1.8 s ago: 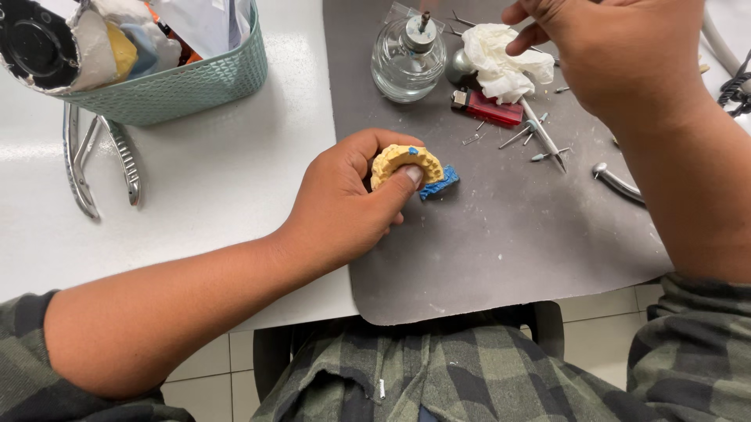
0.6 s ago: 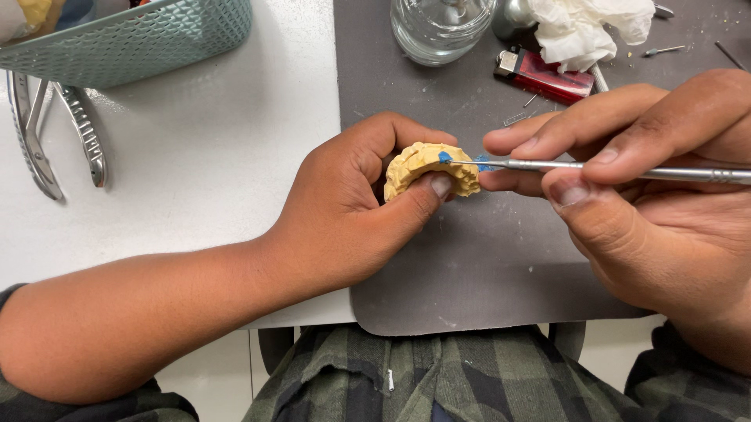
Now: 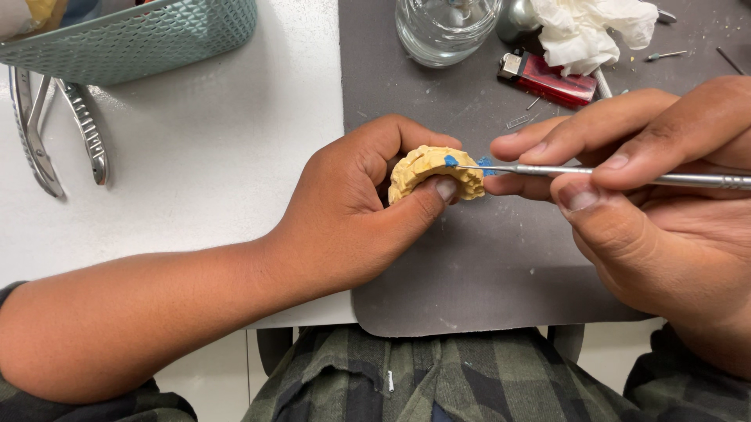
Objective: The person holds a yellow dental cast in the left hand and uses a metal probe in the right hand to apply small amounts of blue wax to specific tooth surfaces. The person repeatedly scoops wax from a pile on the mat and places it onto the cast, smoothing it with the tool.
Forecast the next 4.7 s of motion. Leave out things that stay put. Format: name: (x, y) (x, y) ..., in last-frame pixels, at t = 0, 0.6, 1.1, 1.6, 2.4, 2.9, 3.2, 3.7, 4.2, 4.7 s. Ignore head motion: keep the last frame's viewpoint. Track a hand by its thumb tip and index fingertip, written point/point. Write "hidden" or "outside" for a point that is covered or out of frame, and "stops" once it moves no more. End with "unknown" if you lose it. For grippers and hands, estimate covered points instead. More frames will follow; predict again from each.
yellow dental cast: (435, 168) (425, 170) (423, 175) (426, 171) (433, 161) (435, 162) (436, 160) stops
metal dental probe: (643, 178) (649, 96) (615, 89) (670, 82) (631, 175) (641, 164) (687, 90) (739, 8) (645, 141) (634, 158)
left hand: (443, 188)/(451, 159) (438, 189)/(442, 164) (432, 196)/(436, 169) (438, 192)/(441, 168) (449, 179)/(449, 158) (449, 181)/(449, 159) (450, 180)/(451, 162) (445, 175)/(447, 154) (446, 168)/(446, 146) (450, 172)/(449, 153)
right hand: (577, 183)/(589, 167) (574, 108)/(589, 112) (536, 125)/(555, 125) (588, 96)/(595, 101) (582, 182)/(593, 163) (599, 164)/(604, 148) (639, 8)/outside outside (594, 147)/(607, 128) (583, 164)/(594, 146)

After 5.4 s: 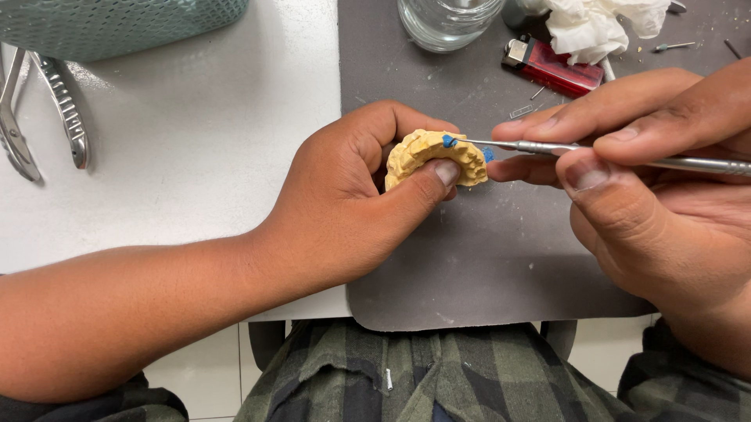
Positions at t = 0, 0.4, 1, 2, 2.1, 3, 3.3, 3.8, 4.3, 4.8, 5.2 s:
yellow dental cast: (435, 152) (436, 152) (427, 160) (425, 171) (425, 172) (434, 148) (436, 144) (430, 133) (434, 149) (436, 156) (438, 160)
metal dental probe: (640, 158) (640, 157) (639, 89) (626, 95) (624, 94) hidden hidden hidden (648, 112) (646, 117) (646, 120)
left hand: (452, 170)/(450, 151) (453, 172)/(450, 153) (438, 180)/(439, 162) (437, 192)/(438, 176) (437, 190)/(439, 175) (442, 170)/(445, 149) (445, 167)/(448, 141) (443, 154)/(447, 133) (445, 168)/(449, 146) (447, 176)/(451, 154) (450, 180)/(454, 157)
right hand: (586, 162)/(599, 146) (592, 162)/(605, 146) (568, 100)/(584, 106) (538, 120)/(558, 118) (535, 118)/(556, 116) outside outside (667, 3)/(653, 11) (625, 119)/(633, 90) (615, 118)/(624, 92) (613, 122)/(626, 90)

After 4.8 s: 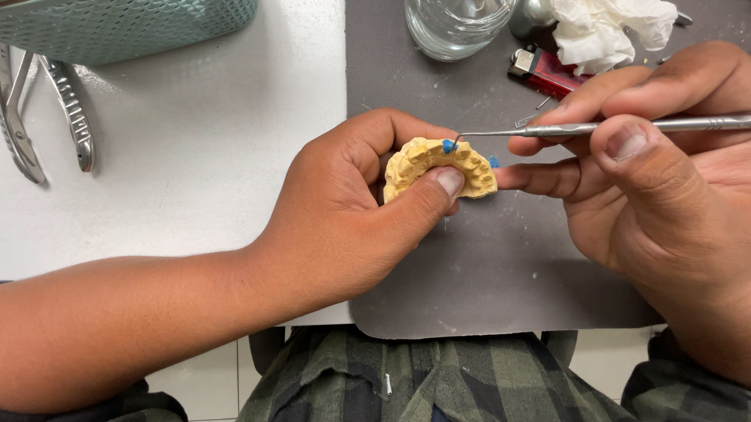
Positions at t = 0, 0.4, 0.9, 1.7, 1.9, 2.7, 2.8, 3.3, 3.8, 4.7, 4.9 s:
yellow dental cast: (440, 161) (441, 165) (443, 166) (434, 173) stops
metal dental probe: (651, 124) (652, 127) (658, 129) (645, 147) (634, 165) (631, 175) (631, 174) (631, 173) (626, 174) (623, 184) (618, 190)
left hand: (450, 181)/(455, 158) (454, 184)/(457, 161) (457, 184)/(459, 165) (450, 186)/(446, 185) (449, 184)/(444, 187) stops
right hand: (621, 125)/(629, 99) (619, 129)/(632, 97) (623, 127)/(631, 101) (631, 154)/(625, 123) (611, 171)/(618, 145) (601, 176)/(598, 152) (603, 176)/(600, 153) (604, 175)/(600, 155) (593, 176)/(574, 156) (603, 186)/(591, 170) (595, 192)/(580, 173)

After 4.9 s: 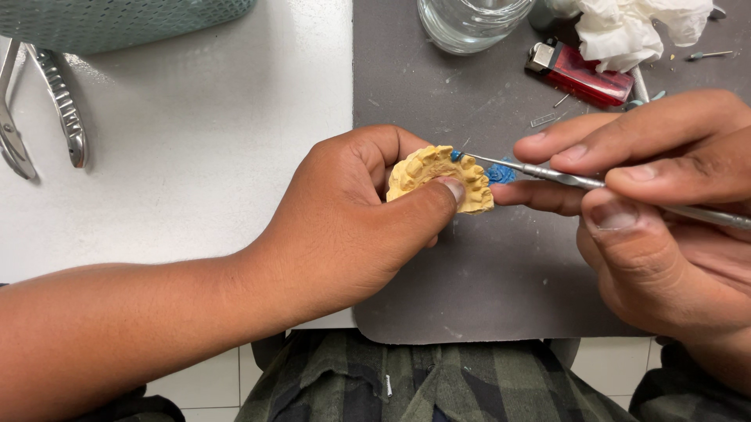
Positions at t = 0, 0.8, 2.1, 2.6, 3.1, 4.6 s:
yellow dental cast: (439, 173) (438, 173) (426, 165) (427, 145) (427, 127) (440, 172)
metal dental probe: (634, 193) (619, 219) (644, 81) outside outside (663, 164)
left hand: (454, 189)/(448, 190) (454, 185)/(447, 190) (438, 179)/(436, 169) (436, 160)/(442, 147) (443, 142)/(453, 120) (464, 189)/(454, 166)
right hand: (609, 195)/(594, 175) (600, 220)/(607, 200) (565, 111)/(570, 110) outside outside (617, 174)/(602, 152)

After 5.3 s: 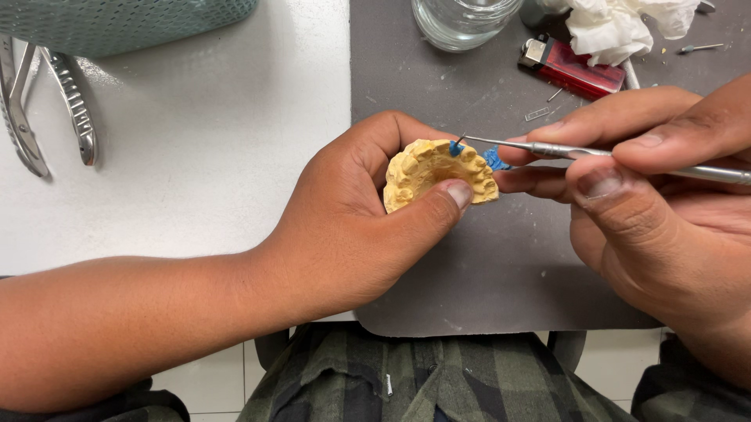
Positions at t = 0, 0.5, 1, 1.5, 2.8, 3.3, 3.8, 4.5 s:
yellow dental cast: (439, 172) (439, 176) (438, 176) (426, 181) (424, 186) (423, 186) (415, 177) (404, 186)
metal dental probe: (645, 163) (648, 166) (649, 167) (633, 176) (616, 188) (617, 190) (673, 150) (648, 97)
left hand: (463, 192)/(453, 170) (462, 195)/(455, 173) (464, 195)/(454, 173) (453, 202)/(431, 197) (452, 210)/(428, 201) (453, 210)/(429, 201) (441, 197)/(424, 190) (433, 206)/(417, 198)
right hand: (604, 178)/(584, 159) (612, 179)/(617, 149) (609, 181)/(605, 155) (584, 184)/(585, 164) (568, 191)/(573, 161) (567, 191)/(573, 154) (634, 150)/(640, 119) (556, 110)/(577, 114)

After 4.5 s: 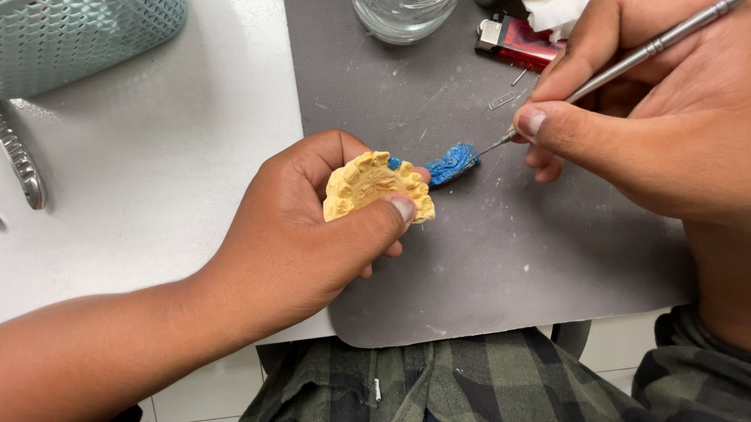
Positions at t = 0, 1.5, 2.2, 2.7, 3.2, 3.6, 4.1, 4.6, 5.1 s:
yellow dental cast: (377, 186) (395, 162) (405, 141) (407, 162) (407, 170) (409, 174) (407, 177) (404, 176) (395, 170)
metal dental probe: (622, 66) hidden hidden (640, 117) (607, 159) (605, 157) (599, 159) (626, 115) (621, 84)
left hand: (407, 205)/(393, 197) (420, 180)/(412, 166) (428, 173)/(427, 133) (433, 188)/(425, 147) (437, 197)/(426, 159) (436, 199)/(427, 164) (435, 204)/(426, 169) (433, 204)/(422, 176) (424, 195)/(413, 172)
right hand: (525, 90)/(549, 91) outside outside (579, 131)/(569, 119) (576, 166)/(583, 165) (569, 164)/(559, 143) (563, 174)/(563, 159) (597, 120)/(589, 97) (542, 92)/(562, 85)

